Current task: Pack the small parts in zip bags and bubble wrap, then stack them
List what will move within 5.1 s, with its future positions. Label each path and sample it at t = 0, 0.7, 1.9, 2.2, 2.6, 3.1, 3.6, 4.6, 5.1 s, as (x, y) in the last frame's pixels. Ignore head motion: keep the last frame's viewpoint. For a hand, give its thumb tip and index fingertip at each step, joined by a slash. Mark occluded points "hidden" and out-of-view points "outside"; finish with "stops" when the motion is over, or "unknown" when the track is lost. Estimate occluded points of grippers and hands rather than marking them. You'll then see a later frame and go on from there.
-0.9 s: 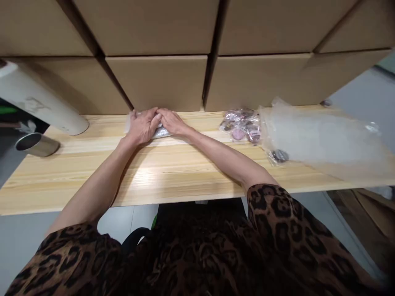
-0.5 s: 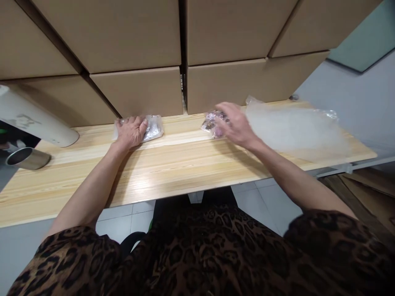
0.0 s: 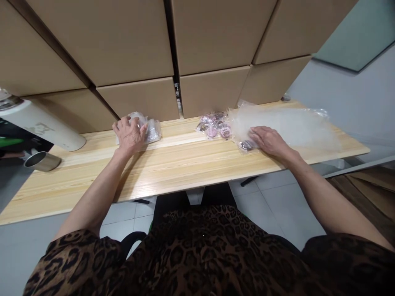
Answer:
clear plastic wrap sheet: (281, 130) (212, 159) (161, 173) stops
bunch of bagged pink parts: hidden hidden hidden hidden hidden (229, 144) (205, 166) (188, 168) (182, 165)
left hand: (148, 124)/(140, 118) (181, 166)/(175, 154) (181, 190)/(183, 182) (175, 194)/(174, 186) (193, 174)/(194, 161) (208, 176)/(207, 160) (200, 162)/(201, 166) (188, 165)/(180, 160) (185, 162)/(185, 155)
right hand: (250, 135)/(247, 133) (184, 190)/(178, 191) (237, 143)/(234, 136) (224, 138)/(220, 132) (236, 122)/(234, 119) (226, 147)/(227, 147) (211, 144)/(208, 139) (218, 127)/(220, 124) (207, 173)/(201, 152)

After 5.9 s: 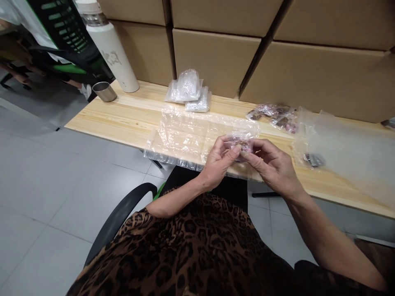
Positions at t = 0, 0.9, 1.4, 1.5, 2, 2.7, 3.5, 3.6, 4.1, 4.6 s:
clear plastic wrap sheet: (201, 141) (201, 141) (201, 141) (201, 141) (201, 141) (206, 147) (245, 157) (245, 156) (248, 157) (253, 159)
bunch of bagged pink parts: (239, 148) (277, 149) (277, 152) (273, 151) (269, 154) (245, 149) (237, 125) (234, 126) stops
left hand: (243, 145)/(237, 140) (256, 160)/(250, 141) (273, 146)/(273, 142) (275, 146)/(277, 143) (272, 156)/(270, 144) (196, 142)/(194, 127) (204, 133)/(194, 133) (200, 132)/(191, 133) (224, 119)/(217, 126) (232, 121)/(230, 122)
right hand: (241, 155)/(242, 147) (271, 150)/(273, 154) (282, 155)/(280, 142) (275, 158)/(275, 143) (269, 155)/(264, 147) (247, 146)/(251, 149) (230, 122)/(236, 126) (227, 123)/(233, 127) (227, 124)/(232, 127) (230, 118)/(230, 122)

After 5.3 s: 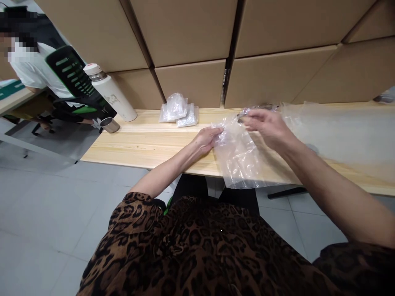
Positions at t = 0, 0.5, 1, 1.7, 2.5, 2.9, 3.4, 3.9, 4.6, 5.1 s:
clear plastic wrap sheet: (242, 153) (248, 157) (240, 156) (233, 148) (237, 137) (240, 137) (234, 143) (216, 137) (226, 140) (209, 114)
left hand: (224, 129)/(223, 128) (225, 125)/(221, 127) (226, 128)/(224, 127) (229, 127)/(222, 125) (234, 118)/(228, 117) (243, 126)/(234, 112) (237, 127)/(233, 125) (214, 116)/(212, 114) (227, 134)/(221, 133) (212, 108)/(203, 102)
right hand: (238, 120)/(243, 119) (218, 151)/(220, 127) (222, 138)/(222, 125) (223, 154)/(224, 126) (232, 138)/(234, 119) (236, 134)/(231, 117) (232, 136)/(236, 124) unknown

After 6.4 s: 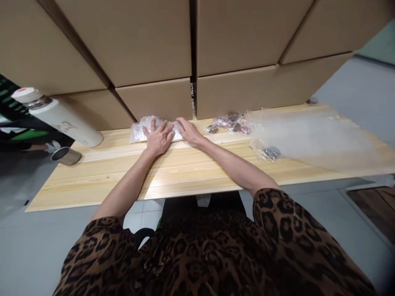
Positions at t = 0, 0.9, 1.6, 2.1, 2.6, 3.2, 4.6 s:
clear plastic wrap sheet: (312, 140) (320, 148) (244, 184) (190, 177) stops
bunch of bagged pink parts: hidden hidden (216, 132) (212, 130) (215, 124) (194, 177) (203, 179)
left hand: (173, 130)/(172, 124) (173, 124)/(166, 112) (197, 179)/(181, 156) (156, 178)/(141, 159) (185, 186)/(177, 165) (196, 167)/(197, 165) (210, 180)/(210, 166)
right hand: (175, 128)/(174, 122) (271, 144)/(263, 145) (201, 207)/(186, 207) (215, 134)/(208, 130) (215, 130)/(210, 127) (218, 128)/(217, 122) (209, 181)/(222, 176)

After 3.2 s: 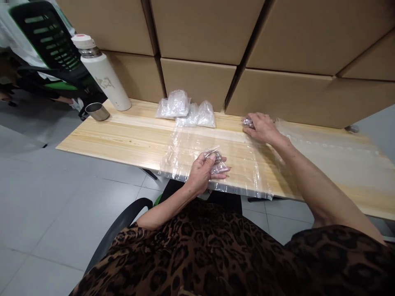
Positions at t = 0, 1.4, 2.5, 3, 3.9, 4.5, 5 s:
clear plastic wrap sheet: (216, 156) (216, 156) (216, 156) (215, 162) (225, 164) (218, 168) (218, 168)
bunch of bagged pink parts: (215, 162) (225, 165) (223, 160) (239, 154) (248, 151) (220, 160) (224, 147)
left hand: (219, 153)/(217, 154) (230, 168)/(230, 158) (223, 165)/(228, 153) (195, 159)/(195, 150) (221, 193)/(219, 183) (220, 170)/(219, 154) (198, 154)/(197, 147)
right hand: (244, 126)/(244, 120) (230, 169)/(241, 169) (220, 159)/(221, 158) (231, 155)/(241, 159) (241, 151)/(253, 156) (219, 164)/(218, 159) (222, 140)/(233, 147)

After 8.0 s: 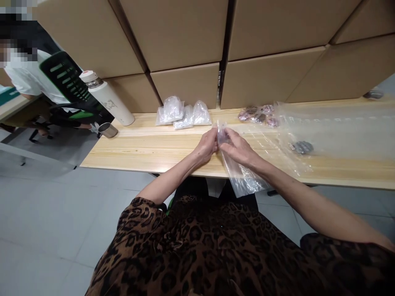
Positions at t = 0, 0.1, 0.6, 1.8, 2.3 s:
clear plastic wrap sheet: (250, 160) (250, 159) (252, 159) (245, 156) (231, 144)
left hand: (222, 126)/(224, 132) (222, 126)/(226, 130) (233, 128)/(233, 129) (234, 132)/(233, 130) (232, 116)/(227, 118)
right hand: (218, 145)/(216, 132) (217, 144)/(218, 130) (228, 136)/(229, 133) (236, 145)/(241, 138) (230, 164)/(231, 154)

